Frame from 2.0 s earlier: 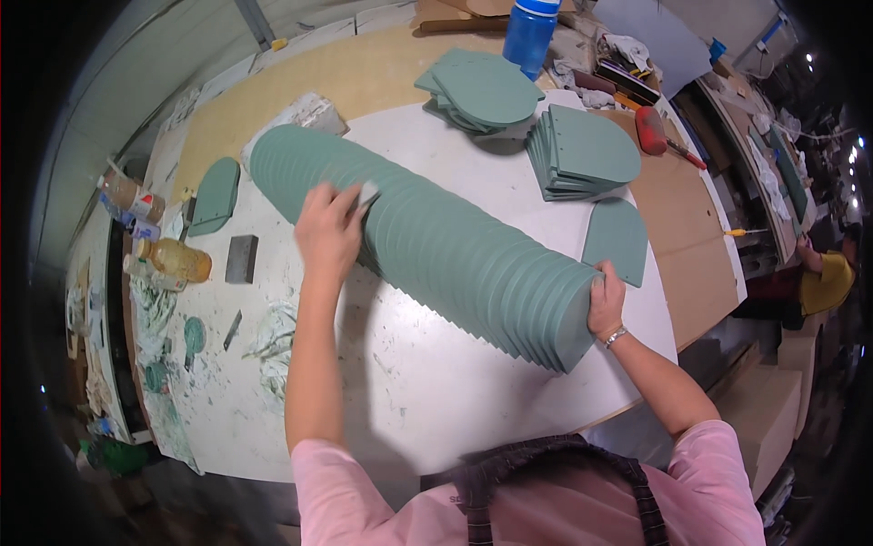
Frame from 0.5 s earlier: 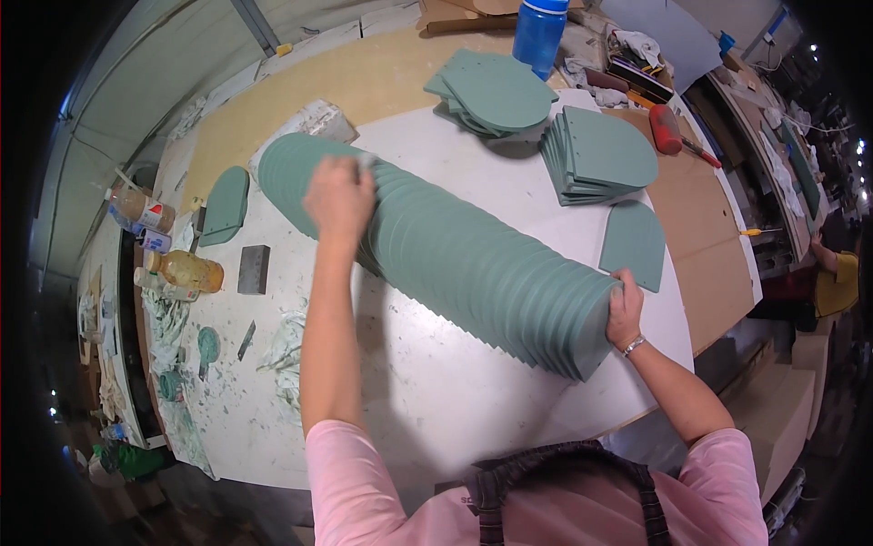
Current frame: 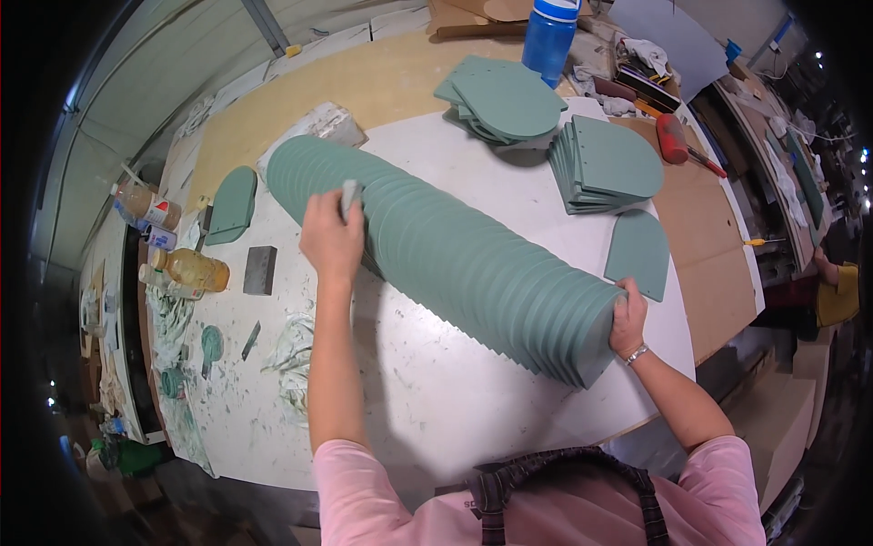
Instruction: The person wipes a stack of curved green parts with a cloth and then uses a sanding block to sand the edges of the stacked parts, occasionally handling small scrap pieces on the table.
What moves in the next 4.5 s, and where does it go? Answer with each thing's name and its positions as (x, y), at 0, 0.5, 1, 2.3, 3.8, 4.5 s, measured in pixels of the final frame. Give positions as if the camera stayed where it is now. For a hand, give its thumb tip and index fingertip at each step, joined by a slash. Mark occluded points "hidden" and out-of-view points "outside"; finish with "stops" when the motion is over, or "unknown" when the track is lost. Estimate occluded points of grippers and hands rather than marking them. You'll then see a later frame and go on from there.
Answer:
small grey sanding pad: (351, 195) (309, 213) (292, 202) (339, 206) (375, 239) (349, 242)
left hand: (355, 201)/(343, 200) (324, 210)/(311, 219) (304, 200)/(292, 211) (350, 206)/(336, 221) (384, 251)/(367, 244) (360, 248)/(348, 246)

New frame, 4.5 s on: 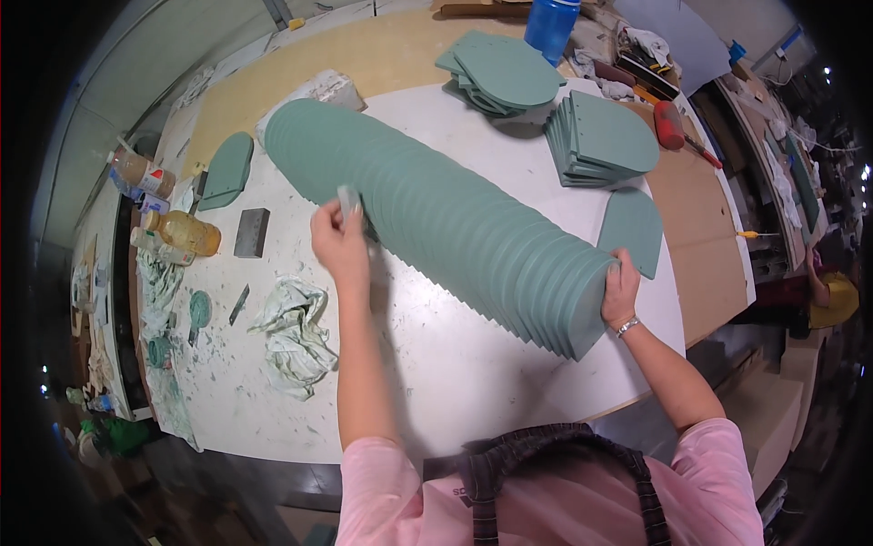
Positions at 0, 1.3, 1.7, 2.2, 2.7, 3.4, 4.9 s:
small grey sanding pad: (346, 201) (357, 199) (368, 180) (391, 136) (359, 213) (422, 283) (373, 225)
left hand: (356, 207)/(345, 205) (367, 210)/(357, 213) (372, 187)/(361, 181) (385, 146)/(380, 137) (365, 214)/(360, 220) (424, 286)/(422, 276) (383, 232)/(374, 237)
right hand: (612, 263)/(610, 259) (610, 261)/(608, 260) (611, 260)/(610, 259) (610, 263)/(608, 260) (615, 261)/(612, 259) (610, 186)/(577, 180) (481, 140)/(457, 183)

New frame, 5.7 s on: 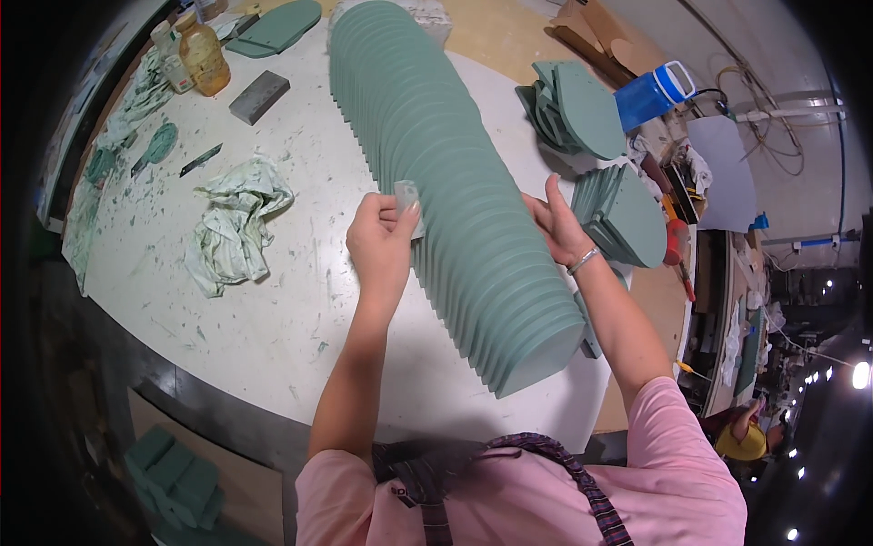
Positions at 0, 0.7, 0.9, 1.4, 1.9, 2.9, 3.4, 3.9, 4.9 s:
small grey sanding pad: (408, 205) (413, 268) (440, 288) (452, 294) (436, 244) (451, 326) (438, 302) (418, 294) (429, 241)
long stack of green arched panels: (450, 195) (453, 197) (455, 200) (460, 206) (474, 217) (478, 235) (471, 234) (473, 230) (456, 228)
left hand: (414, 206)/(402, 209) (420, 277)/(415, 267) (441, 298)/(437, 286) (452, 299)/(450, 290) (429, 252)/(424, 244) (455, 335)/(454, 321) (444, 311)/(440, 302) (426, 304)/(420, 298) (431, 247)/(421, 248)

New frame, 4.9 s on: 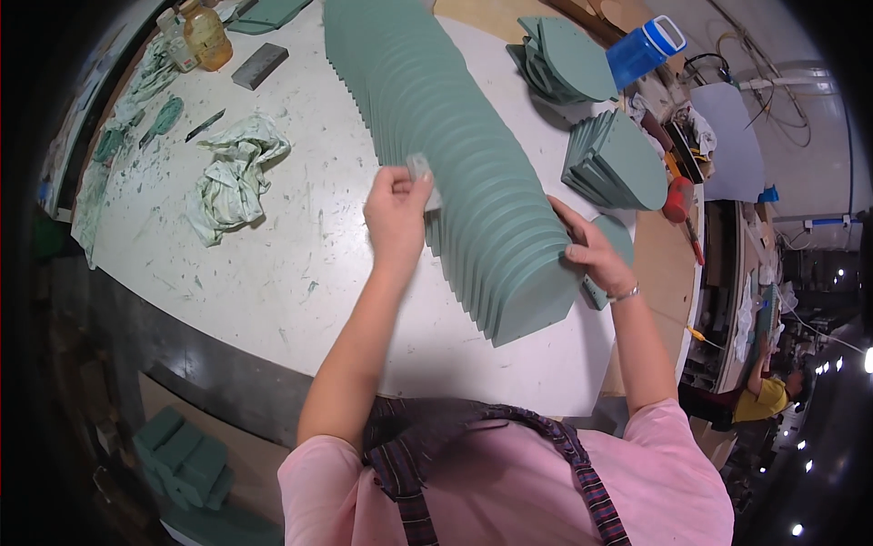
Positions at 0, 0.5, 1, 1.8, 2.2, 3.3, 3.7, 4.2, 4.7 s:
small grey sanding pad: (421, 177) (415, 205) (400, 199) (394, 176) (378, 134) (357, 122) (381, 63) (360, 76) (382, 144)
long stack of green arched panels: (447, 164) (447, 157) (445, 153) (450, 146) (445, 142) (441, 145) (443, 144) (438, 141) (433, 114)
left hand: (423, 182)/(415, 186) (424, 202)/(406, 211) (408, 186)/(394, 197) (398, 170)/(393, 153) (385, 138)/(377, 134) (355, 132)/(362, 115) (371, 61)/(395, 47) (353, 82)/(371, 62) (367, 150)/(372, 121)
right hand: (573, 241)/(544, 204) (587, 245)/(571, 241) (583, 248)/(570, 248) (594, 260)/(581, 260) (597, 266)/(585, 270) (600, 268)/(584, 271) (599, 268)/(582, 275) (595, 269)/(579, 274) (560, 102)/(521, 122)

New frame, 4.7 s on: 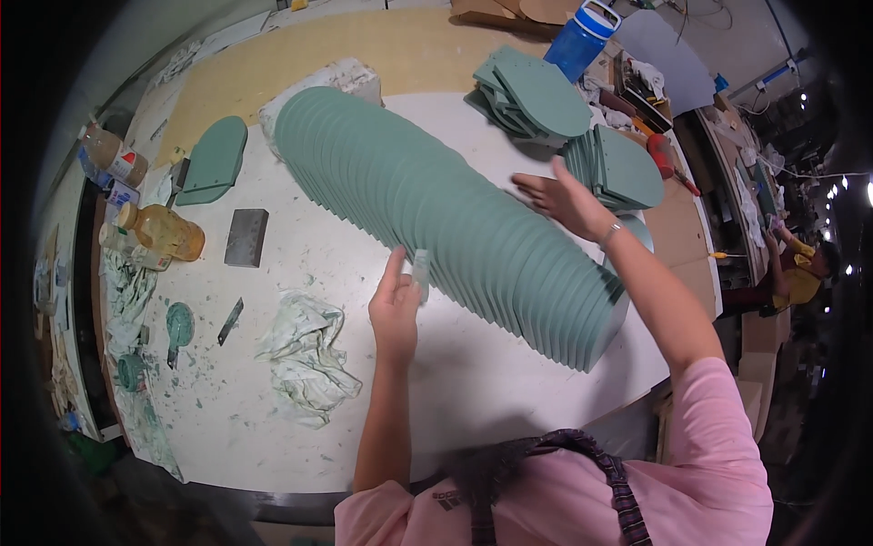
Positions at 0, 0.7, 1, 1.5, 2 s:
small grey sanding pad: (421, 272) (436, 281) (432, 289) (432, 278) (412, 268)
long stack of green arched panels: (452, 221) (437, 212) (436, 212) (430, 209) (427, 207)
left hand: (414, 286)/(397, 252) (429, 298)/(407, 258) (425, 303)/(401, 263) (424, 292)/(395, 253) (404, 278)/(378, 244)
right hand: (557, 158)/(519, 179) (486, 137)/(467, 179) (482, 134)/(462, 182) (462, 127)/(454, 177) (448, 109)/(430, 157)

